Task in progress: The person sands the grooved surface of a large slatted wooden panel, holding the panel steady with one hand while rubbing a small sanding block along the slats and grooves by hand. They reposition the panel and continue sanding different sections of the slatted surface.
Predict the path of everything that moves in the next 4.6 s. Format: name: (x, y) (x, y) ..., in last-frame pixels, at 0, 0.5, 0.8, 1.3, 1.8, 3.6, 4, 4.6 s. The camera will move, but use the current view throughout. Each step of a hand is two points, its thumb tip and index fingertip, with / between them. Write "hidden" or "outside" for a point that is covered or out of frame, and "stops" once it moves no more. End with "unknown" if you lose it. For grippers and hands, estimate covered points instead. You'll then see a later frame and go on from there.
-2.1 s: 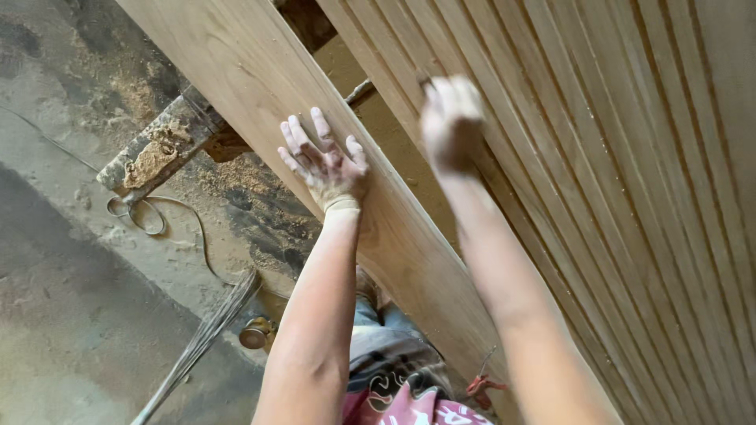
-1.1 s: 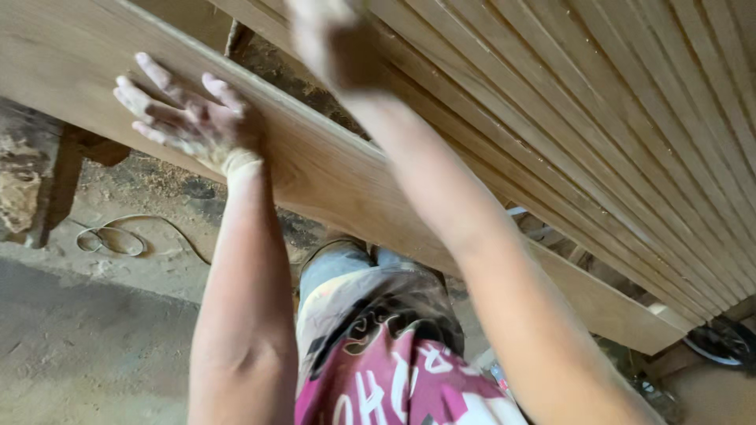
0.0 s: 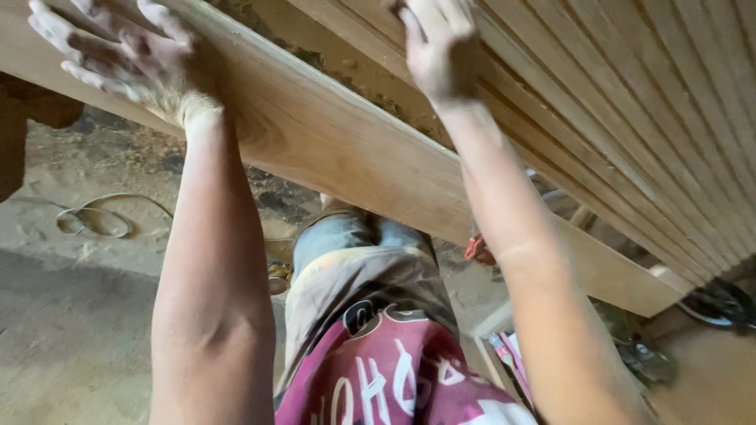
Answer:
small dark brown sanding block: (396, 8) (435, 30) (462, 55) (501, 91) (532, 120) (576, 161) (581, 165) (576, 156)
left hand: (137, 6)/outside (147, 4)/outside outside (160, 9)/outside unknown
right hand: (415, 14)/(419, 10) (430, 21)/(434, 18) outside unknown

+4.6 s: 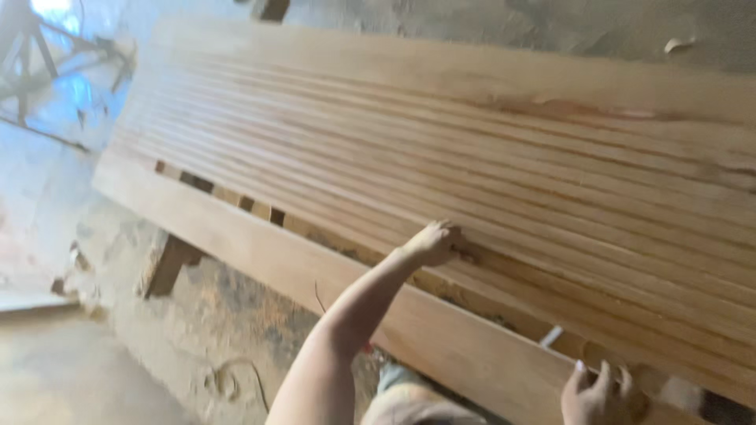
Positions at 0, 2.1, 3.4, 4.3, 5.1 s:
small dark brown sanding block: (464, 253) hidden (586, 297) (677, 345) (569, 301)
left hand: (460, 252)/(466, 250) (604, 328)/(629, 330) (593, 313)/(609, 310) (646, 340)/(660, 337) (568, 307)/(581, 307)
right hand: (583, 361)/(603, 366) (575, 375)/(607, 377) (585, 294)/(604, 268) (662, 409)/(697, 414) (661, 410)/(686, 418)

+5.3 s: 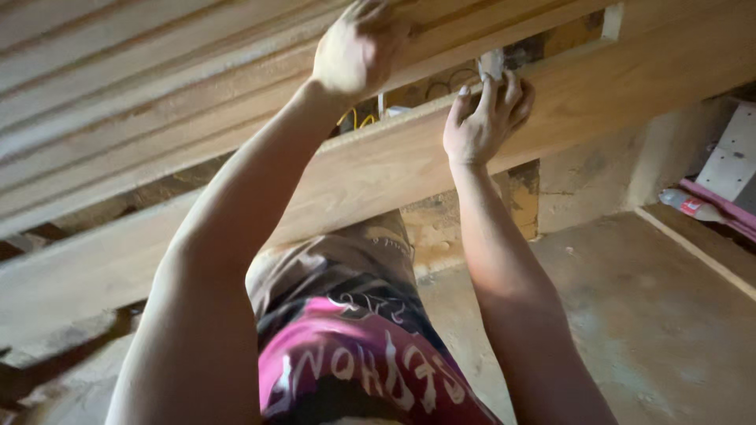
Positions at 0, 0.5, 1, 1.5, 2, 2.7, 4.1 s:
small dark brown sanding block: (409, 31) (391, 39) (373, 47) (356, 55) (428, 22) hidden hidden
left hand: (392, 43)/(403, 31) (471, 15)/(478, 0) (432, 40)/(441, 22) (361, 67)/(377, 53) (435, 19)/(446, 5) outside outside
right hand: (466, 90)/(484, 77) (461, 85)/(484, 73) (459, 95)/(482, 80) (450, 97)/(475, 80) (445, 87)/(472, 66) (679, 4)/outside (662, 16)/(734, 0)

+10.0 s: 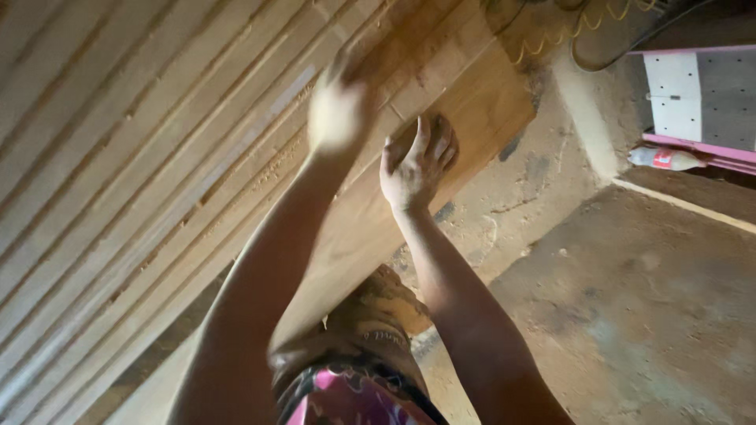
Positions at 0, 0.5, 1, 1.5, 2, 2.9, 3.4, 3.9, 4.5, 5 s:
small dark brown sanding block: (338, 94) (326, 102) (315, 109) (321, 106) (274, 154) (193, 237) (274, 378) (341, 371) (329, 412) (432, 343)
left hand: (376, 82)/(370, 77) (324, 113)/(335, 100) (314, 118)/(325, 100) (318, 118)/(332, 105) (338, 101)/(350, 89) (198, 239)/(197, 242) (285, 365)/(275, 365) (332, 374)/(323, 374) (310, 418)/(315, 421) (416, 338)/(413, 342)
right hand: (388, 137)/(425, 110) (387, 142)/(424, 115) (391, 145)/(426, 120) (391, 149)/(426, 122) (394, 141)/(428, 118) (395, 129)/(433, 106) (359, 178)/(373, 160) (352, 365)/(343, 348) (374, 380)/(366, 367) (450, 348)/(439, 322)

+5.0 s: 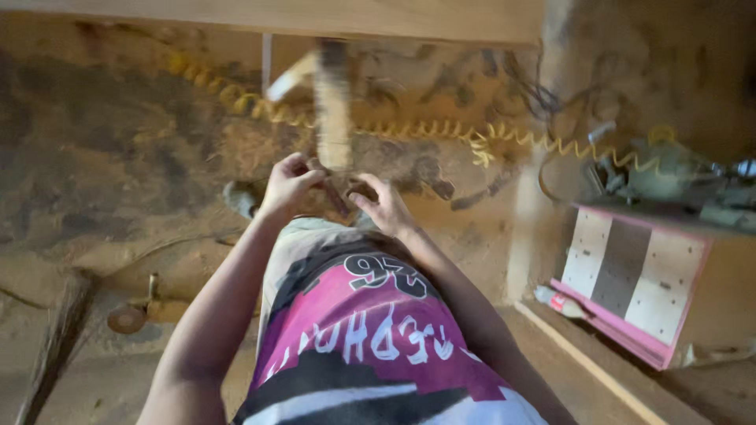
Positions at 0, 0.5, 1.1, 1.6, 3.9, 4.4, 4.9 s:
small dark brown sanding block: (333, 195) (495, 132) (529, 8) outside outside outside outside
left hand: (324, 175)/(318, 176) (493, 119)/(486, 121) outside outside (365, 52)/(341, 66) (372, 48)/(346, 59) (361, 38)/(333, 45)
right hand: (351, 197)/(356, 177) (490, 143)/(492, 125) (538, 10)/(539, 2) outside outside outside outside

